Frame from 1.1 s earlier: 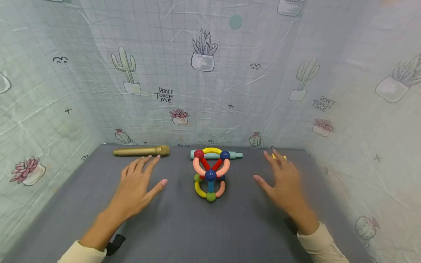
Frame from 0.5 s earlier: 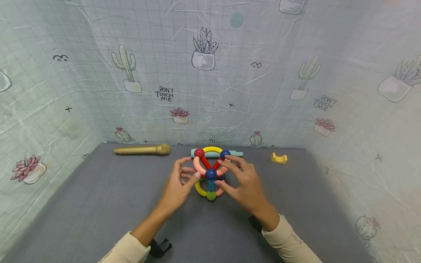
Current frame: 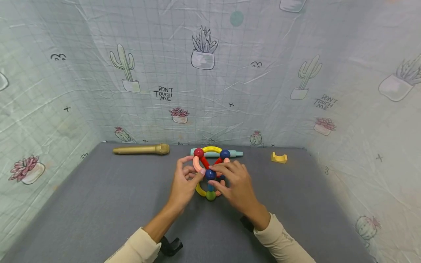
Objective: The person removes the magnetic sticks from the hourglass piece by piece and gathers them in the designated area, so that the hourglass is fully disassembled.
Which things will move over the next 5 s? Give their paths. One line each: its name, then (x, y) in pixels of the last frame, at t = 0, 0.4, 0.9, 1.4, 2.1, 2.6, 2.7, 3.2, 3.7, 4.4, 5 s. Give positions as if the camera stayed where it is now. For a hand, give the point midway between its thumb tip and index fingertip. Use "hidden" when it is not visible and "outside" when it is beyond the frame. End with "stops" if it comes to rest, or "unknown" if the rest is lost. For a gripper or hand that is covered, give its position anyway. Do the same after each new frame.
pink curved magnetic stick: (197, 164) (197, 164) (192, 163) (188, 170) (138, 188) (113, 204) (112, 205) (110, 209) stops
left hand: (198, 163) (197, 163) (193, 164) (188, 171) (139, 188) (114, 203) (113, 205) (116, 190) (160, 168) (199, 154) (199, 156)
right hand: (208, 178) (208, 178) (208, 178) (208, 177) (208, 178) (208, 178) (208, 178) (213, 170) (215, 149) (203, 151) (203, 149)

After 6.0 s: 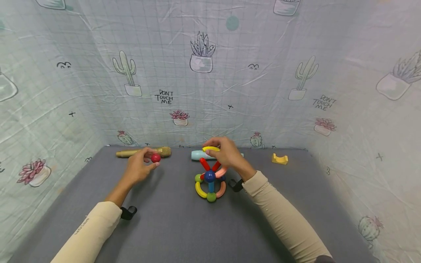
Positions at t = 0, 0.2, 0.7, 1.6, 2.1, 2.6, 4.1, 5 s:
yellow curved magnetic stick: (211, 148) (211, 148) (211, 149) (212, 150) (209, 152) (214, 150) (205, 158) (203, 155)
red straight magnetic stick: (205, 164) (205, 164) (205, 164) (205, 164) (205, 164) (205, 164) (209, 176) (206, 178)
blue magnetic ball: hidden hidden hidden hidden hidden (225, 156) (217, 154) (214, 154)
pink curved magnetic stick: (221, 172) (221, 172) (221, 172) (221, 172) (221, 172) (221, 172) (229, 167) (221, 162)
blue magnetic ball: (210, 176) (210, 176) (210, 176) (210, 176) (210, 176) (210, 176) (231, 175) (229, 173)
left hand: (156, 158) (151, 159) (149, 163) (164, 158) (192, 168) (200, 161) (200, 162) (206, 156)
right hand: (203, 151) (203, 151) (203, 151) (203, 151) (208, 149) (216, 153) (210, 153) (210, 154)

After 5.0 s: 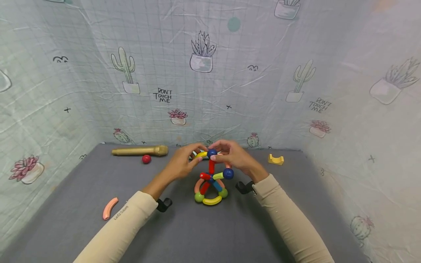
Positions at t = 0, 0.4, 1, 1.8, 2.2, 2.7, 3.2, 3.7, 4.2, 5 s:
yellow curved magnetic stick: (202, 154) (194, 154) (161, 177) (125, 209) stops
blue magnetic ball: (212, 153) (208, 154) (209, 154) (209, 154) (207, 154) (202, 154) (199, 155) (199, 156) (196, 155) (195, 155)
pink curved magnetic stick: (228, 165) (228, 165) (228, 165) (228, 165) (218, 154) (216, 155) (214, 155) (213, 155) (209, 152) (208, 151)
blue magnetic ball: (228, 173) (228, 173) (228, 173) (228, 173) (226, 171) (224, 168) (224, 166) (224, 164) (221, 156) (221, 157)
lime green straight magnetic stick: (218, 176) (218, 176) (218, 176) (218, 176) (216, 174) (214, 173) (214, 173) (214, 172) (212, 170) (212, 166)
left hand: (204, 155) (198, 155) (162, 174) (129, 204) (148, 193) (195, 177) (205, 177) (206, 179) (207, 176) (206, 174)
right hand: (208, 154) (205, 154) (206, 154) (205, 154) (205, 154) (201, 154) (198, 154) (205, 147) (208, 173) (213, 172)

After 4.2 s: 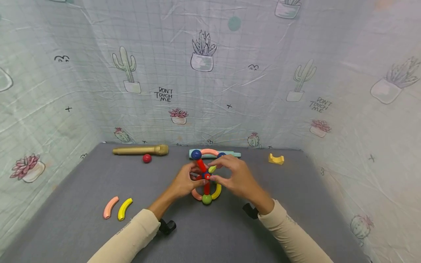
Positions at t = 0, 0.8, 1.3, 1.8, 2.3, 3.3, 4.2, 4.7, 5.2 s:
red straight magnetic stick: (207, 176) (212, 175) (244, 174) (278, 182) (295, 196) stops
blue magnetic ball: (196, 154) (195, 154) (195, 154) (195, 154) (198, 154) (204, 157) (204, 158) (202, 158) (201, 159)
pink curved magnetic stick: (209, 151) (208, 150) (208, 150) (208, 150) (211, 151) (217, 153) stops
blue magnetic ball: (222, 155) (221, 156) (221, 156) (221, 156) (224, 156) (230, 159) stops
colorful magnetic hourglass structure: (206, 182) (206, 181) (206, 181) (206, 181) (209, 181) (215, 184) stops
lime green straight magnetic stick: (212, 169) (213, 165) (213, 165) (213, 165) (216, 165) (222, 169) stops
left hand: (207, 175) (206, 173) (206, 174) (206, 174) (209, 174) (213, 175) (206, 159) (204, 159) (202, 161)
right hand: (208, 172) (213, 171) (245, 171) (278, 178) (295, 192) (227, 161) (216, 153) stops

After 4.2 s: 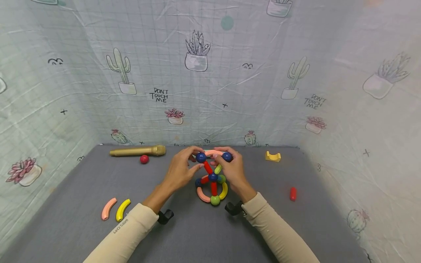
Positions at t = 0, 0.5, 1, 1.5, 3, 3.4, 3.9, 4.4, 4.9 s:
blue magnetic ball: (201, 157) (199, 158) (198, 159) (188, 156) (135, 160) stops
left hand: (203, 158) (200, 159) (199, 160) (188, 157) (133, 159) (147, 153) (193, 164) (204, 153) (203, 150)

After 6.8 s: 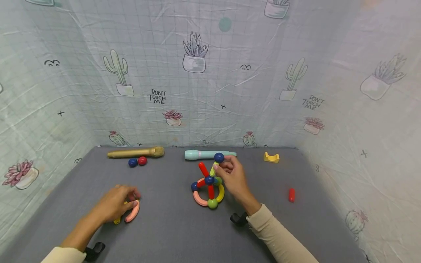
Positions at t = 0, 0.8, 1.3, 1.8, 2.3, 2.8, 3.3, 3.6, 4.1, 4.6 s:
blue magnetic ball: (219, 157) (217, 157) (215, 154) (183, 148) (137, 153) (120, 163) (121, 166) stops
left hand: (138, 202) (205, 157) (216, 157) (184, 150) (137, 154) (121, 164) (123, 161) (144, 161) (192, 176) (208, 178)

